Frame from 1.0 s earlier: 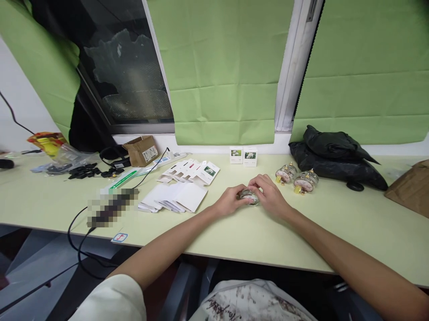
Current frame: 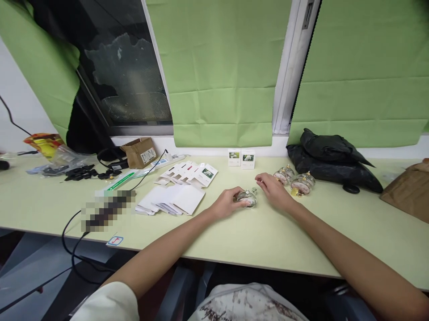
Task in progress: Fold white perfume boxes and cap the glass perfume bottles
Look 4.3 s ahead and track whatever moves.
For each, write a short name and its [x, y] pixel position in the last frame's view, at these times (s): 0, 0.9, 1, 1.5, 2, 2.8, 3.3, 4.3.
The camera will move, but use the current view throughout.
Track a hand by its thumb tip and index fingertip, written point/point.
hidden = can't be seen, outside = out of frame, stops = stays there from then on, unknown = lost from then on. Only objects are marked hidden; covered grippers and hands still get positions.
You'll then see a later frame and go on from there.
round glass perfume bottle: [246, 199] [235, 185] [234, 184] [243, 195] [246, 197] [273, 180] [273, 181] hidden
left hand: [251, 203]/[246, 198] [239, 186]/[235, 184] [238, 185]/[235, 183] [249, 199]/[248, 193] [251, 201]/[250, 192] [235, 182]/[236, 179] stops
right hand: [259, 182]/[256, 183] [260, 199]/[259, 195] [259, 194]/[260, 192] [250, 192]/[249, 190] [250, 191]/[249, 190] [276, 173]/[277, 175] [277, 173]/[278, 175] [270, 184]/[267, 184]

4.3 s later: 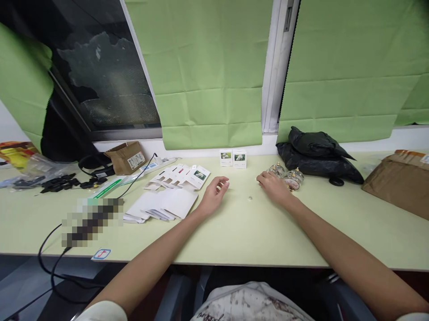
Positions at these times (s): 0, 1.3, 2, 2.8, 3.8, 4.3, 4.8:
white perfume box with green picture: [239, 159] [239, 159] [239, 159] [239, 159] [235, 195] [237, 197] [239, 199]
left hand: [228, 183]/[229, 181] [228, 183]/[230, 182] [241, 182]/[240, 177] [240, 161]/[241, 156] [242, 198]/[237, 187] [244, 200]/[235, 192] [246, 204]/[236, 194]
right hand: [262, 182]/[260, 183] [266, 189]/[266, 188] [263, 184]/[263, 187] [254, 188]/[257, 192] [243, 189]/[238, 188] [244, 187]/[243, 187] [245, 186]/[244, 189]

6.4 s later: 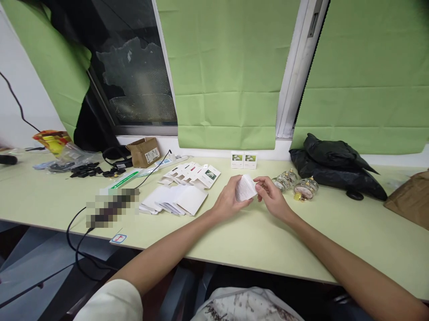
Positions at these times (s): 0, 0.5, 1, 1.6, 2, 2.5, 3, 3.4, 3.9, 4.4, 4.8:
white perfume box with green picture: [246, 188] [247, 191] [246, 189] [245, 189] [245, 190] [244, 194] [236, 194] [225, 185] [220, 164] [233, 175] [235, 181]
white cardboard box liner: hidden hidden hidden hidden [259, 188] [257, 196] [256, 194] [252, 193] [251, 193] [246, 201] [246, 201]
left hand: [252, 200]/[244, 178] [249, 204]/[249, 182] [248, 201]/[244, 178] [244, 199]/[247, 178] [243, 202]/[246, 180] [247, 204]/[247, 185] [240, 204]/[243, 189] [229, 192]/[228, 180] [225, 173]/[214, 155] [241, 187]/[225, 169] [231, 174]/[229, 175]
right hand: [257, 187]/[254, 183] [254, 191]/[252, 180] [264, 188]/[252, 185] [255, 190]/[255, 192] [260, 188]/[257, 185] [261, 193]/[257, 193] [264, 194]/[262, 192] [264, 197]/[264, 197] [264, 197]/[263, 196] [261, 194]/[260, 191] [247, 198]/[248, 190]

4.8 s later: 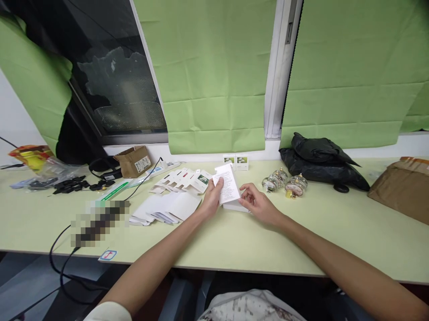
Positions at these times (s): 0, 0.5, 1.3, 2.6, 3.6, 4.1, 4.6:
white perfume box with green picture: [227, 185] [231, 182] [232, 182] [233, 182] [224, 185] [244, 188] [239, 185]
left hand: [223, 178]/[221, 178] [232, 184]/[232, 178] [233, 184]/[232, 178] [225, 179]/[226, 179] [216, 176]/[209, 174] [230, 194]/[243, 184] [238, 192]/[229, 175]
right hand: [240, 201]/[240, 192] [247, 188]/[249, 183] [246, 187]/[254, 190] [246, 192]/[242, 192] [244, 193]/[244, 200] [238, 204]/[240, 185] [248, 193]/[240, 186]

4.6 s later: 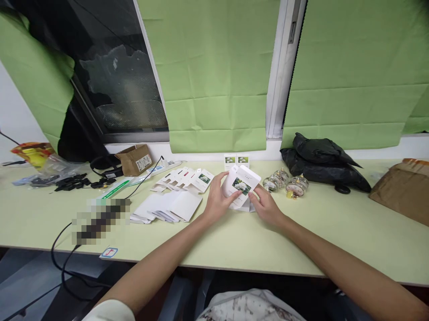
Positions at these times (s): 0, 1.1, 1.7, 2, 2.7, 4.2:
white perfume box with green picture: [241, 185] [211, 178] stops
white cardboard box liner: [242, 205] [236, 200] [236, 201] [236, 201] [240, 200] [225, 207]
left hand: [239, 191]/[231, 174] [209, 184]/[209, 174] [220, 191]/[218, 186] [218, 191]/[217, 187] [243, 211]/[241, 189] [210, 173]/[216, 187]
right hand: [249, 192]/[241, 186] [242, 203]/[241, 195] [243, 209]/[240, 195] [243, 209]/[240, 194] [253, 189]/[250, 187] [258, 183]/[254, 181]

